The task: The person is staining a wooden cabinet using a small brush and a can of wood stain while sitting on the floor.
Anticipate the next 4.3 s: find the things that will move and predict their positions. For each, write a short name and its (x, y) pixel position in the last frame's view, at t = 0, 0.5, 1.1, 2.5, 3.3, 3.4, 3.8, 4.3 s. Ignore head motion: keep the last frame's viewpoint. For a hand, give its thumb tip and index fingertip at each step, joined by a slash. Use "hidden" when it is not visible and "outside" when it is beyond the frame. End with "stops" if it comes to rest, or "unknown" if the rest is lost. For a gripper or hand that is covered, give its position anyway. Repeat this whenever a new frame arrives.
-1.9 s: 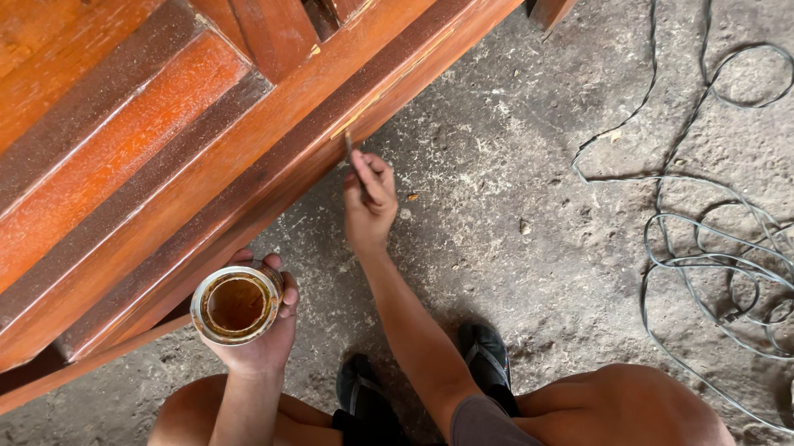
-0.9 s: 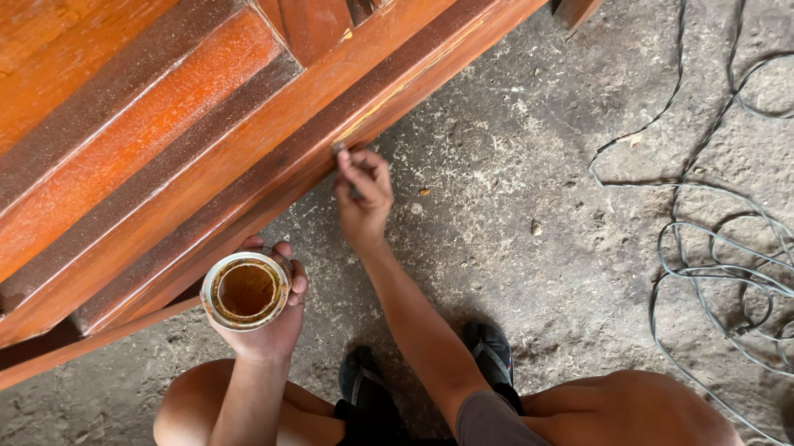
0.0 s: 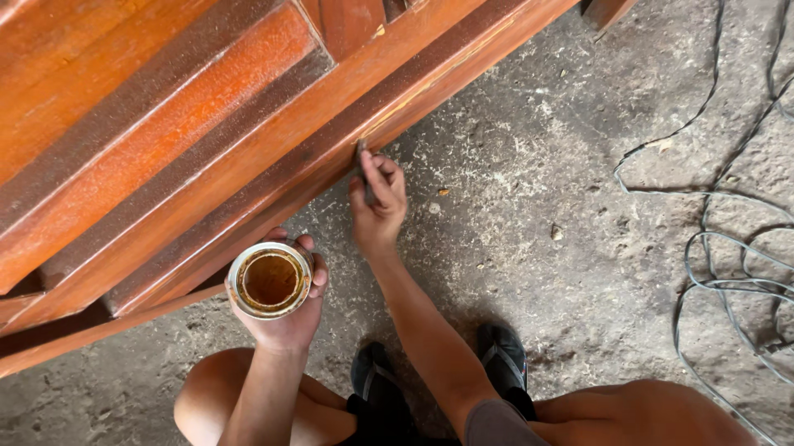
open can of wood stain with yellow and brown label: (272, 279) (268, 280) (260, 282) (253, 285) (250, 284) (250, 282) (251, 283) (233, 282)
small knife with black handle: (365, 167) (345, 173) (346, 165) (396, 135) (398, 136) (398, 134) (394, 135) (355, 166)
left hand: (222, 265)/(281, 232) (219, 270)/(280, 235) (213, 273)/(272, 236) (212, 264)/(264, 238) (205, 268)/(261, 240) (208, 267)/(260, 239) (201, 273)/(259, 240) (182, 276)/(245, 241)
right hand: (357, 180)/(362, 154) (335, 194)/(340, 169) (337, 181)/(344, 157) (387, 157)/(396, 129) (397, 144)/(400, 132) (393, 141)/(396, 126) (392, 141)/(392, 129) (353, 169)/(354, 155)

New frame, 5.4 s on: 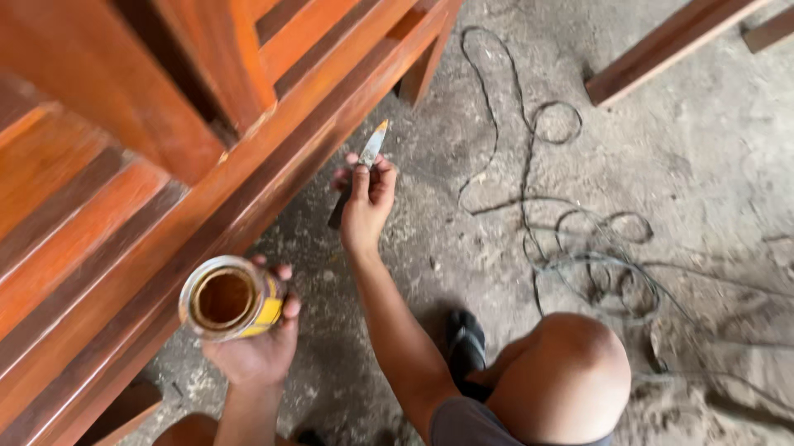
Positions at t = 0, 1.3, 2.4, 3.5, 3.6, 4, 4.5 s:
open can of wood stain with yellow and brown label: (233, 299) (310, 222) (298, 237) stops
small knife with black handle: (363, 165) (365, 165) (365, 161) (364, 164) (368, 153) (360, 171) (377, 142)
left hand: (187, 299)/(247, 263) (274, 217)/(317, 192) (262, 229)/(313, 206) (259, 224)/(304, 198) (259, 224)/(307, 199) (256, 228)/(307, 202) (260, 231)/(313, 206)
right hand: (363, 167)/(367, 157) (362, 179)/(367, 159) (365, 178)/(367, 152) (368, 178)/(365, 157) (370, 168)/(369, 146) (359, 180)/(356, 158) (373, 158)/(378, 134)

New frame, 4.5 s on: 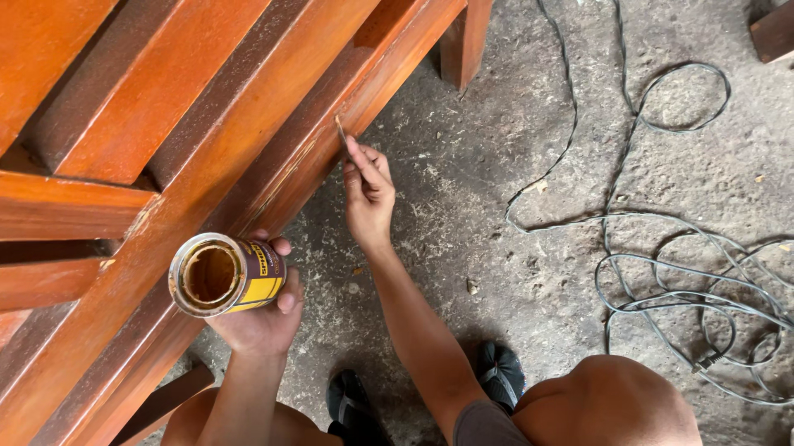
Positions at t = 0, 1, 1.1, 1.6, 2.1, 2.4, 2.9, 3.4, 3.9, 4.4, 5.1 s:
open can of wood stain with yellow and brown label: (227, 275) (305, 210) (303, 204) (264, 183) (275, 182) (282, 179) (280, 180) (276, 178) (284, 178) (275, 176) (262, 163)
small knife with black handle: (349, 149) (390, 100) (380, 118) (420, 116) (397, 128) (388, 127) (396, 130) (400, 124) (404, 122) (409, 111) (446, 93)
left hand: (182, 274)/(245, 244) (273, 203)/(333, 179) (273, 195)/(333, 172) (228, 171)/(308, 144) (228, 168)/(301, 151) (240, 167)/(312, 149) (243, 170)/(297, 156) (238, 170)/(297, 152) (239, 164)/(310, 145) (221, 169)/(297, 141) (201, 157)/(277, 132)
right hand: (347, 165)/(347, 141) (391, 107)/(392, 96) (381, 125)/(381, 116) (418, 124)/(425, 107) (394, 141)/(397, 126) (382, 141)/(391, 121) (390, 142)/(396, 123) (395, 136)/(402, 118) (402, 136)/(403, 116) (406, 128)/(403, 106) (455, 105)/(449, 84)

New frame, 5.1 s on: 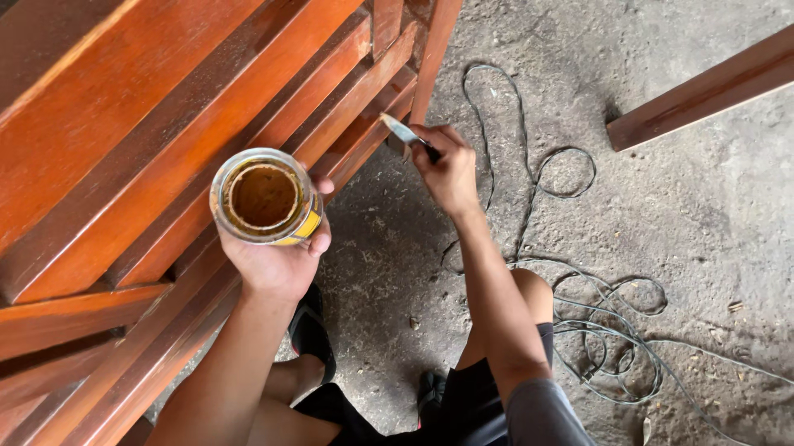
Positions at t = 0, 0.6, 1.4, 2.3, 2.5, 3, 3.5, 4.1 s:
open can of wood stain with yellow and brown label: (268, 198) (255, 224) (247, 233) (248, 234) (249, 236) stops
small knife with black handle: (412, 139) (418, 114) (413, 116) (408, 107) (406, 107) (410, 107) (420, 105) (407, 110)
left hand: (211, 193)/(283, 171) (203, 214)/(279, 197) (194, 229)/(273, 201) (209, 228)/(268, 207) (215, 230)/(269, 208) (224, 228)/(275, 209) (228, 230)/(277, 203) (224, 229)/(279, 204)
right hand: (420, 149)/(415, 132) (417, 125)/(419, 110) (408, 123)/(416, 107) (404, 120)/(409, 102) (400, 120)/(405, 99) (408, 116)/(413, 98) (416, 120)/(418, 100) (403, 126)/(406, 105)

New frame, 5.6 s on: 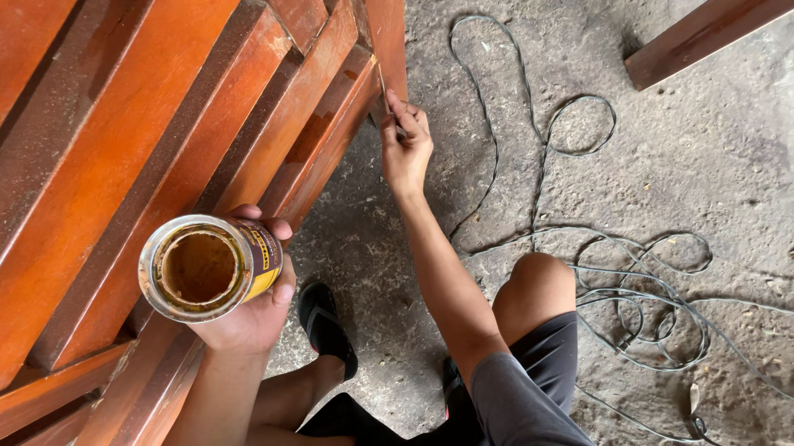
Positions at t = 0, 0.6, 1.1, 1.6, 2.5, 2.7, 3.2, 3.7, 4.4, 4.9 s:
open can of wood stain with yellow and brown label: (211, 266) (211, 264) (207, 268) (209, 267) (304, 241) (339, 259) (402, 262) (351, 269) (319, 314) (348, 293)
small knife with black handle: (386, 99) (383, 93) (383, 70) (472, 172) (481, 217) (504, 216) (443, 282) (417, 217) (372, 139) (375, 267)
left hand: (160, 264)/(239, 229) (162, 263)/(242, 227) (157, 271)/(233, 229) (158, 261)/(243, 215) (270, 229)/(344, 219) (301, 258)/(371, 242) (360, 239)/(399, 239) (324, 245)/(359, 260) (274, 294)/(331, 280) (299, 298)/(346, 274)
right hand: (385, 119)/(389, 93) (380, 112)/(385, 87) (406, 99)/(388, 73) (473, 181)/(470, 157) (482, 231)/(479, 213) (507, 229)/(505, 214) (468, 305)/(446, 282) (439, 239)/(420, 211) (386, 153)/(370, 134) (405, 269)/(387, 258)

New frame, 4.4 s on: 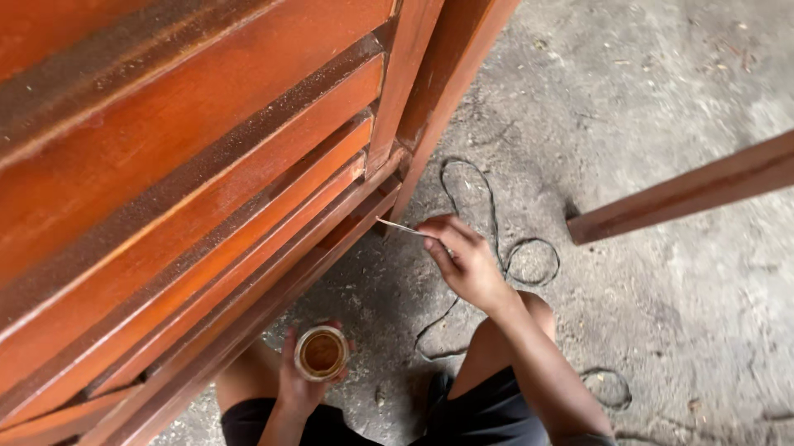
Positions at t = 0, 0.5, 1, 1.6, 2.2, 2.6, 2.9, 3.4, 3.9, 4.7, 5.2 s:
open can of wood stain with yellow and brown label: (321, 352) (347, 338) (301, 353) (311, 339) (333, 334) (334, 332) (328, 344) (320, 341) (321, 331) (328, 358) outside
small knife with black handle: (418, 233) (389, 319) (450, 305) (438, 302) (393, 328) (428, 310) (384, 306) (398, 300) (426, 290) (444, 281) (410, 310)
left hand: (287, 328)/(337, 324) (305, 335)/(348, 321) (264, 345)/(309, 327) (276, 335)/(319, 320) (294, 336)/(331, 321) (296, 333)/(333, 317) (292, 345)/(322, 328) (283, 305)/(315, 297) (283, 291)/(318, 285) (291, 325)/(326, 317) outside/(276, 418)
right hand: (424, 243)/(419, 230) (412, 325)/(399, 314) (462, 313)/(449, 298) (451, 310)/(436, 291) (405, 334)/(393, 319) (438, 319)/(425, 303) (401, 313)/(394, 299) (411, 307)/(400, 294) (437, 294)/(430, 282) (440, 280)/(440, 278) (423, 316)/(413, 311)

